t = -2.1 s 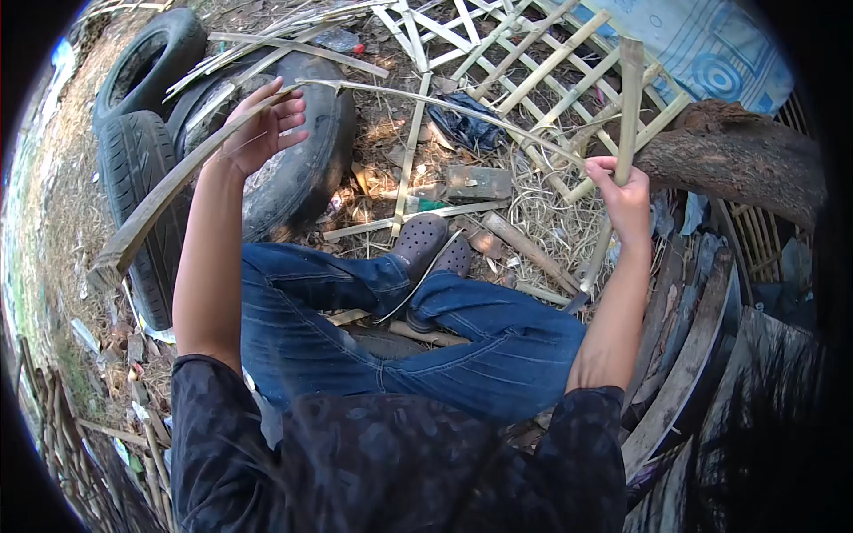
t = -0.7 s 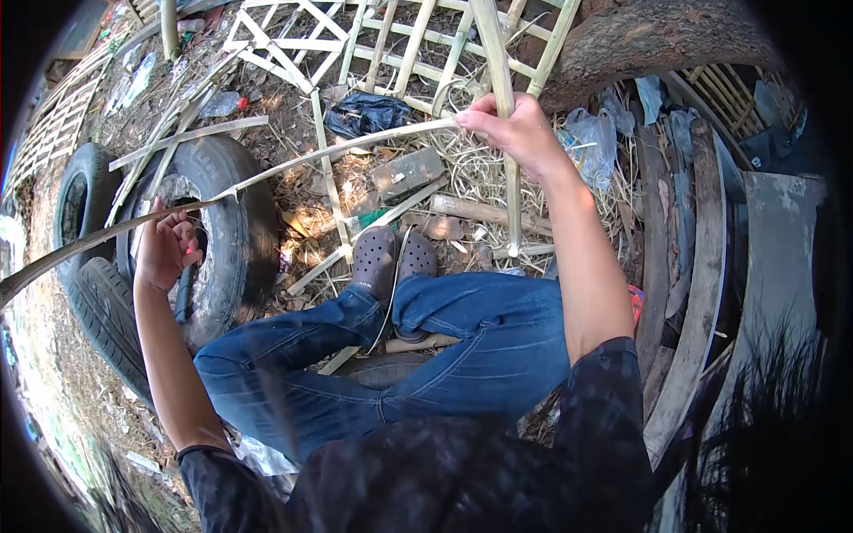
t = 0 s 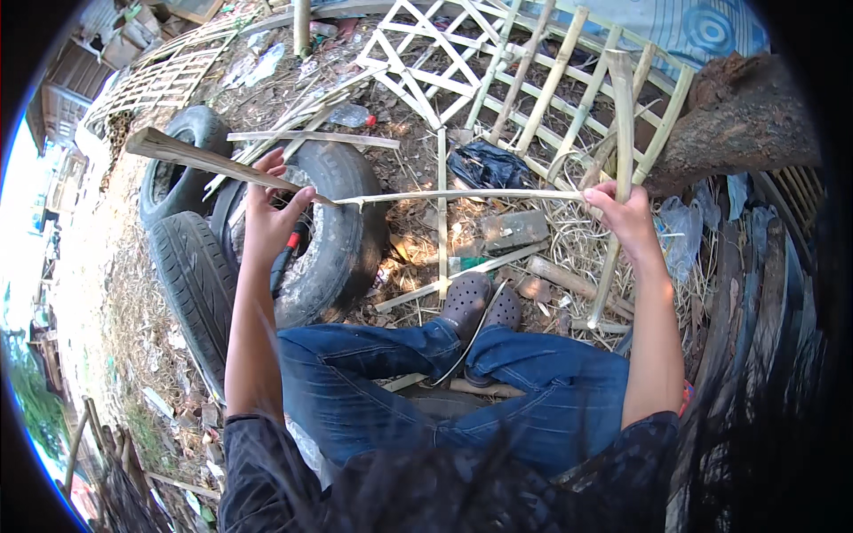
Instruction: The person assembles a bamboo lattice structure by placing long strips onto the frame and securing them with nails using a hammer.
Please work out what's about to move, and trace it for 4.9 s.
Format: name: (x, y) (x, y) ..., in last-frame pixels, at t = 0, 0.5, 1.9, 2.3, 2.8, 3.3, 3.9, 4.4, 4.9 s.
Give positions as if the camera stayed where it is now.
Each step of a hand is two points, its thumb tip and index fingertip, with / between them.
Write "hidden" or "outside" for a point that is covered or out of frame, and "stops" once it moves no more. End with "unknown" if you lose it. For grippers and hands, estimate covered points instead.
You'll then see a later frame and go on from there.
long bent bamboo strip: (353, 200) (339, 231) (355, 228) (365, 244) (362, 240) (360, 200) (366, 193) (359, 230) (385, 260)
short straight bamboo piece: (622, 187) (621, 190) (618, 206) (622, 192) (614, 198) (615, 195) (658, 189) (662, 199) (669, 193)
left hand: (306, 193)/(280, 159) (318, 163)/(319, 178) (240, 154)/(258, 181) (210, 148)/(229, 172) (203, 150)/(223, 174) (225, 222)/(238, 217) (154, 298)/(173, 312) (202, 286)/(220, 305) (222, 268)/(234, 286)
right hand: (583, 194)/(587, 201) (585, 198)/(592, 205) (597, 182)/(599, 195) (598, 184)/(588, 179) (585, 198)/(577, 179) (593, 174)/(588, 170) (634, 166)/(624, 160) (628, 170)/(623, 164) (609, 163)/(617, 142)

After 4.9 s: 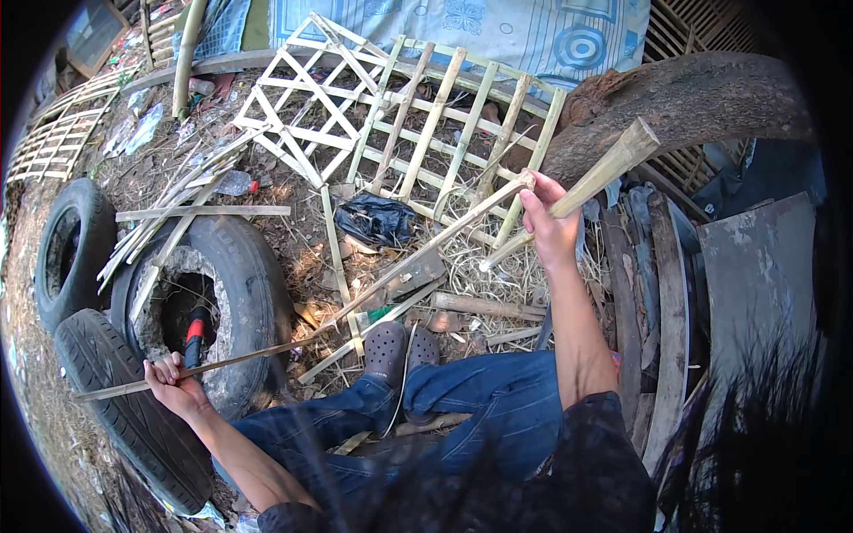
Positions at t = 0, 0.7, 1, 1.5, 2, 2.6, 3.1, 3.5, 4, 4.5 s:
long bent bamboo strip: (327, 326) (390, 343) (398, 352) (382, 359) (381, 338) (413, 290) (380, 287) (298, 309) (328, 312) (269, 302)
short straight bamboo piece: (566, 204) (585, 203) (573, 203) (524, 208) (507, 209) (511, 197) (565, 207) (527, 262) (508, 278) (508, 278)
left hand: (142, 363)/(160, 383) (179, 329)/(192, 330) (185, 324)/(198, 327) (174, 328)/(187, 331) (191, 334)/(154, 348) (418, 301)/(400, 279) (395, 288)/(372, 293) (313, 312)/(280, 319) (322, 319)/(291, 323) (375, 289)/(354, 286)
right hand: (521, 193)/(524, 173) (550, 187)/(554, 174) (543, 190)/(556, 174) (491, 207)/(501, 186) (479, 217)/(479, 193) (492, 219)/(497, 191) (535, 198)/(548, 175) (516, 276)/(515, 246) (526, 361)/(542, 350) (512, 388)/(516, 386)

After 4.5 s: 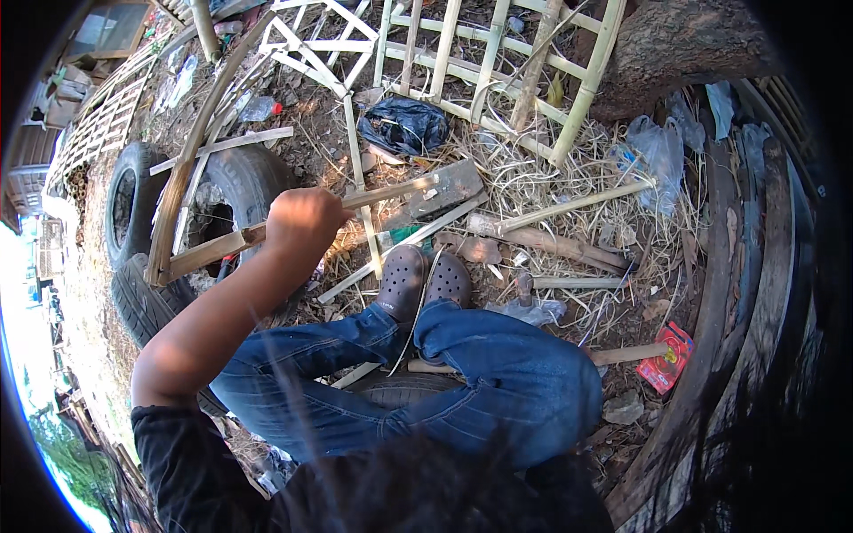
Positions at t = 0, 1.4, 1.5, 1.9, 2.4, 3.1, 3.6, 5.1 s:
long bent bamboo strip: (220, 248) (229, 259) (245, 233) (263, 237) (264, 254) (265, 228) (267, 237) (221, 272)
machete with dark handle: hidden (518, 215) (507, 254) (438, 204) (440, 202) (441, 201) (442, 201) (425, 191)
left hand: (351, 219)/(323, 218) (337, 236)/(314, 234) (355, 225)/(334, 226) (358, 229)/(357, 233) (356, 237)/(359, 240) (415, 256)/(414, 235) (379, 197)/(379, 216) (305, 193)/(320, 235)
right hand: (560, 341)/(566, 340) (538, 288)/(559, 266) (526, 284)/(546, 262) (477, 267)/(492, 243) (481, 265)/(493, 247) (481, 264)/(489, 253) (482, 264)/(490, 254) (465, 256)/(469, 240)

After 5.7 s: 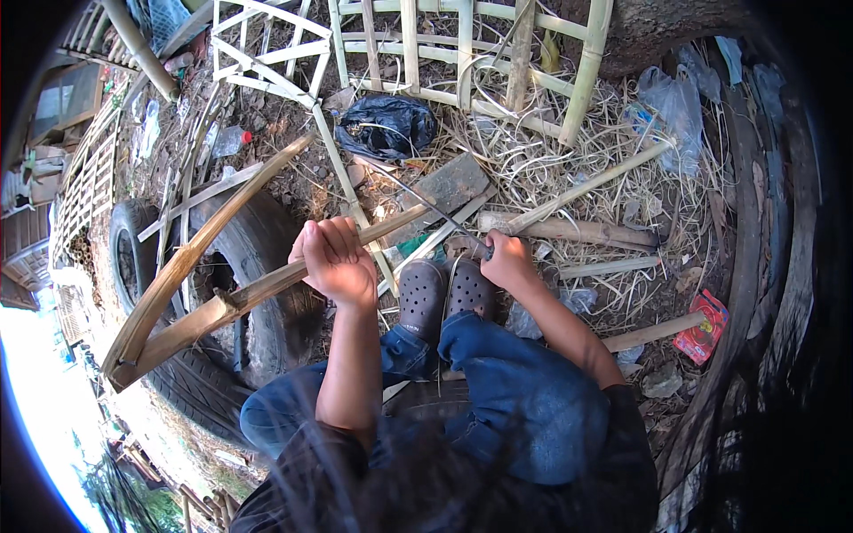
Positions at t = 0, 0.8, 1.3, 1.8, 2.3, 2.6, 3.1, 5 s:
long bent bamboo strip: (220, 309) (214, 321) (180, 327) (160, 383) (204, 342) (233, 319) (233, 317) (157, 405)
machete with dark handle: (426, 204) (424, 210) (425, 208) (443, 209) (426, 205) (415, 212) (418, 208) (441, 209)
left hand: (297, 225)/(323, 261) (289, 236)/(313, 270) (271, 223)/(295, 252) (224, 283)/(250, 311) (280, 251)/(300, 280) (323, 234)/(334, 261) (319, 230)/(333, 258) (224, 290)/(253, 311)
right hand: (485, 258)/(490, 243) (482, 263)/(486, 246) (490, 257)/(488, 243) (499, 271)/(508, 252) (482, 268)/(493, 245) (472, 264)/(479, 240) (473, 257)/(478, 241) (481, 280)/(486, 266)

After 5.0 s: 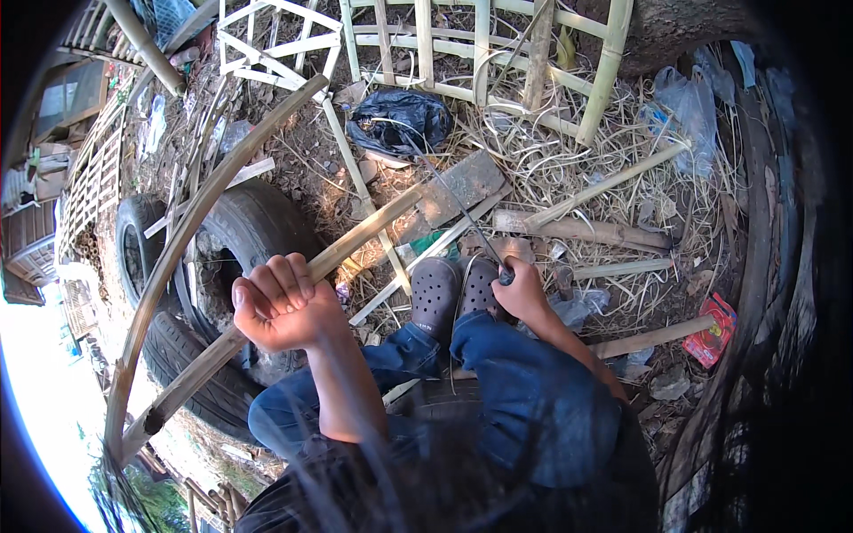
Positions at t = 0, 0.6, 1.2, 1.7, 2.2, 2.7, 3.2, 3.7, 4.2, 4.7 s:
long bent bamboo strip: (167, 406) (245, 311) (274, 350) (271, 340) (225, 377) (178, 455) (270, 368) (279, 367) (266, 376) (234, 391)
machete with dark handle: (460, 207) (442, 204) (435, 205) (433, 210) (434, 207) (480, 226) (460, 220) (457, 232) (431, 221) (429, 215)
left hand: (239, 288)/(269, 310) (347, 227)/(373, 247) (417, 253)/(399, 272) (402, 243)/(403, 274) (335, 252)/(357, 278) (302, 349)/(314, 344) (395, 254)/(385, 268) (394, 258)/(383, 270) (385, 256)/(378, 273) (352, 264)/(360, 285)
right hand: (498, 280)/(504, 266) (487, 261)/(494, 248) (489, 261)/(494, 246) (491, 262)/(494, 248) (492, 259)/(494, 245) (500, 277)/(506, 263) (489, 267)/(495, 251) (508, 288)/(513, 271) (487, 267)/(492, 252) (495, 270)/(497, 253)

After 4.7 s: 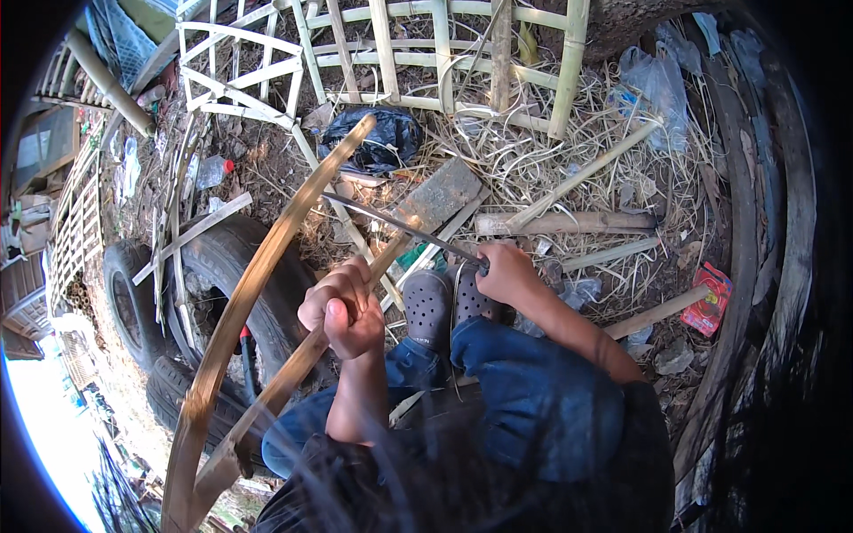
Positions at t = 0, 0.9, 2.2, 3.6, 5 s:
long bent bamboo strip: (243, 440) (240, 438) (218, 382) (205, 492) (151, 360)
machete with dark handle: (407, 229) (446, 208) (423, 223) (625, 235) (606, 469)
left hand: (336, 298)/(347, 316) (330, 297)/(337, 315) (319, 263)/(336, 287) (210, 446)/(231, 429) (267, 470)/(284, 460)
right hand: (480, 274)/(480, 257) (488, 276)/(494, 260) (483, 261)/(485, 248) (620, 256)/(635, 239) (354, 461)/(311, 402)

